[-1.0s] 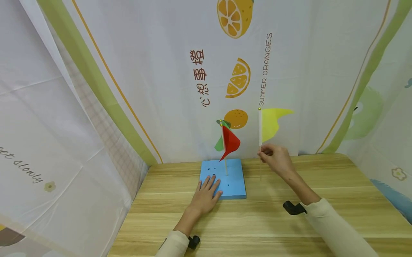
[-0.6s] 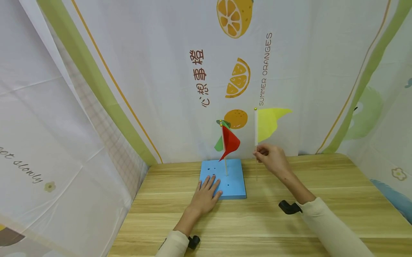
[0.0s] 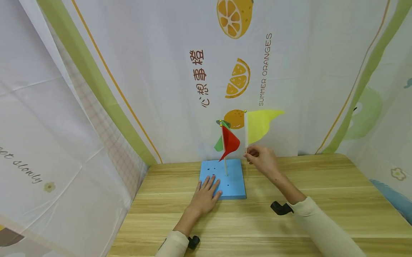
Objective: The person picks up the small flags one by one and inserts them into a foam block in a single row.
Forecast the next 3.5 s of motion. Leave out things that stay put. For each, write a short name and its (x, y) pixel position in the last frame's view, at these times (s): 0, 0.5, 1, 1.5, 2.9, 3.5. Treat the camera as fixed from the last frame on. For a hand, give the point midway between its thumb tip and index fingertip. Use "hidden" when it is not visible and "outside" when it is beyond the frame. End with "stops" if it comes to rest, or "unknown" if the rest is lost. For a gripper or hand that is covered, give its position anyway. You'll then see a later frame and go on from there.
small yellow flag on a stick: (254, 132) (246, 135) (240, 137) (230, 144) (230, 153) (229, 152)
right hand: (242, 156) (235, 158) (230, 159) (226, 161) (223, 169) (223, 170)

